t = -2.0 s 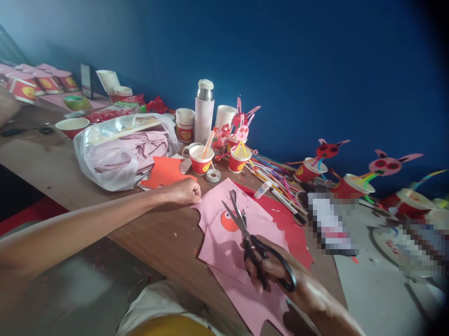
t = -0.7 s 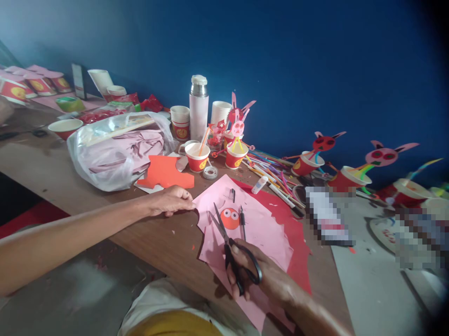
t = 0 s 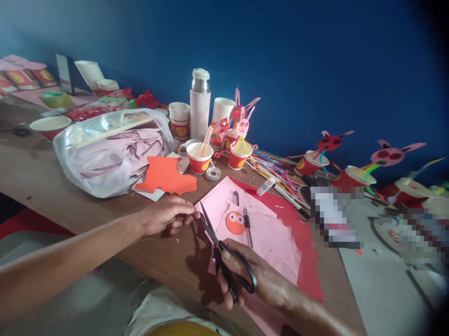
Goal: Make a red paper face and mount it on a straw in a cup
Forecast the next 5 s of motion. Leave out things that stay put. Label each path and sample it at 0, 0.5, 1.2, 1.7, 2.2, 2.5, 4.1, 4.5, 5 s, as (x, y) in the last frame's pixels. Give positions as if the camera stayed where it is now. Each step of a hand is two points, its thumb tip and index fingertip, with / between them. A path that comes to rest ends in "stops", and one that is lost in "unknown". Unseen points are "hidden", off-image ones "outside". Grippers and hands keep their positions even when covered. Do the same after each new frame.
black-handled scissors: (220, 250) (215, 238) (217, 232) (217, 235) (251, 229) (269, 229) (280, 236) (270, 241) (270, 239)
tiny pink paper cutout: (200, 215) (199, 213) (197, 211) (195, 211) (236, 226) (269, 238) hidden (254, 205) (258, 210)
right hand: (222, 251)/(220, 268) (213, 236)/(214, 249) (214, 236)/(215, 244) (213, 240)/(215, 244) (241, 249)/(244, 222) (270, 244)/(275, 223) (279, 243)/(267, 233) (271, 256)/(257, 242) (272, 256)/(258, 242)

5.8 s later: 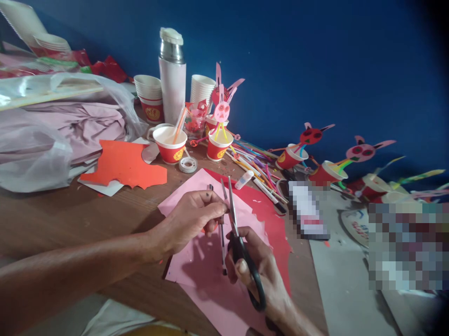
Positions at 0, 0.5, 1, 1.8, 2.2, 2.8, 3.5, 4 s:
black-handled scissors: (238, 243) (237, 242) (237, 242) (266, 223) (259, 229) (262, 224) (259, 221) (260, 220)
tiny pink paper cutout: (228, 208) (228, 208) (227, 208) (235, 225) (238, 231) (241, 239) stops
right hand: (233, 260)/(227, 244) (233, 258)/(228, 242) (233, 258)/(228, 242) (243, 242)/(259, 221) (241, 247)/(256, 223) (243, 240)/(256, 220) (240, 242)/(249, 220) (240, 240)/(251, 220)

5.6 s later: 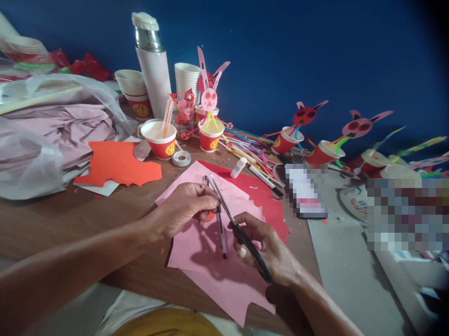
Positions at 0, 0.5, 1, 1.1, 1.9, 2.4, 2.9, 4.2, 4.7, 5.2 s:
black-handled scissors: (238, 230) (237, 229) (239, 228) (244, 225) (260, 209) (264, 204) stops
tiny pink paper cutout: hidden (219, 203) (220, 201) (220, 202) (220, 199) (232, 218) (234, 214) (249, 207) (247, 212) (246, 214)
white glue stick: (239, 167) (239, 167) (239, 167) (239, 167) (239, 167) (239, 167) (239, 167) (241, 204) (241, 211) (241, 214)
right hand: (229, 252)/(231, 236) (229, 254)/(233, 236) (230, 253)/(234, 233) (235, 246)/(237, 228) (274, 211)/(266, 210) (236, 219)/(236, 222) (240, 213)/(241, 222) (253, 210)/(252, 217) (249, 212)/(252, 222) (248, 214)/(251, 211)

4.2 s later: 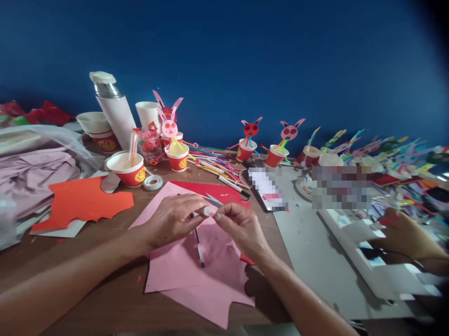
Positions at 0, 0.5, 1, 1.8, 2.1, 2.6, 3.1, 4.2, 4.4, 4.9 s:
tiny pink paper cutout: (213, 213) (213, 217) (212, 219) (212, 221) (213, 220) (215, 216) (217, 216) (213, 218) (213, 218) (221, 209)
white glue stick: (206, 212) (209, 218) (209, 221) (209, 224) (210, 223) (210, 220) (209, 218) (210, 220) (210, 220) (208, 215)
left hand: (209, 215)/(211, 212) (210, 221)/(212, 218) (210, 225)/(213, 223) (211, 226)/(215, 227) (211, 227)/(214, 226) (213, 225)/(216, 223) (211, 222)/(214, 221) (213, 224)/(215, 223) (214, 224)/(216, 222) (211, 219)/(215, 212)
right hand: (215, 214)/(217, 220) (214, 217)/(219, 226) (212, 219)/(216, 216) (210, 221)/(217, 220) (212, 219)/(215, 220) (214, 216)/(218, 215) (217, 214)/(221, 211) (212, 216)/(216, 221) (213, 214)/(217, 220) (220, 209)/(223, 215)

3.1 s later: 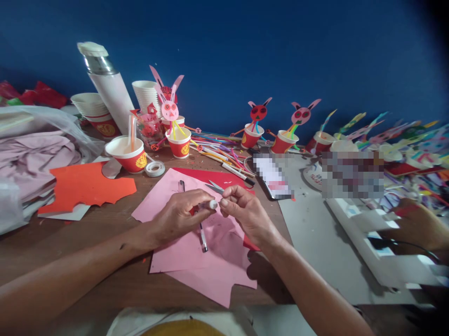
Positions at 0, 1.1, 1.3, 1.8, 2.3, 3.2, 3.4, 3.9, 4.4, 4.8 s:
tiny pink paper cutout: (220, 203) (216, 205) (216, 205) (224, 196) (227, 197) (220, 201) (215, 207) (209, 212) (207, 213) (211, 206)
white glue stick: (211, 204) (212, 206) (213, 207) (211, 201) (200, 160) (206, 161) stops
left hand: (214, 209)/(216, 208) (216, 211)/(217, 210) (216, 211)/(219, 209) (214, 206)/(218, 199) (203, 156)/(206, 159) (201, 163)/(200, 150) (199, 181)/(199, 184) (205, 211)/(204, 215) (201, 213)/(204, 217) (200, 208)/(199, 211)
right hand: (220, 200)/(224, 198) (214, 203)/(218, 208) (215, 201)/(220, 207) (223, 195)/(226, 202) (226, 195)/(230, 202) (220, 199)/(223, 206) (214, 204)/(219, 210) (207, 211)/(213, 216) (206, 212)/(212, 217) (212, 203)/(214, 211)

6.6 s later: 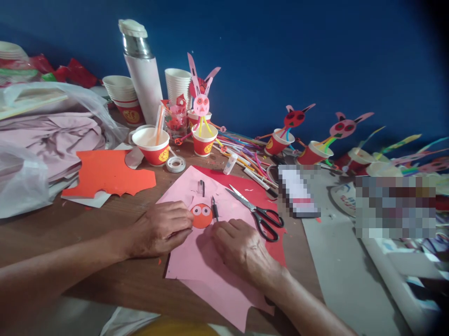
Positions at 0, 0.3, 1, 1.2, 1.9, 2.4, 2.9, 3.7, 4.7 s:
black and clear pen: (215, 214) (215, 214) (225, 212) (225, 213) (227, 228) (224, 243) stops
left hand: (190, 228)/(194, 235) (190, 227)/(192, 234) (197, 190)/(207, 191) (197, 187)/(206, 191) (195, 220)/(200, 222) (185, 230)/(191, 230) (185, 232)/(190, 230) (185, 231)/(191, 230) (187, 232)/(197, 227)
right hand: (219, 236)/(217, 245) (217, 237)/(216, 244) (231, 227)/(227, 234) (230, 228)/(228, 234) (227, 224)/(223, 227) (210, 219)/(213, 226) (202, 220)/(209, 228) (206, 220)/(210, 228) (206, 220)/(207, 228)

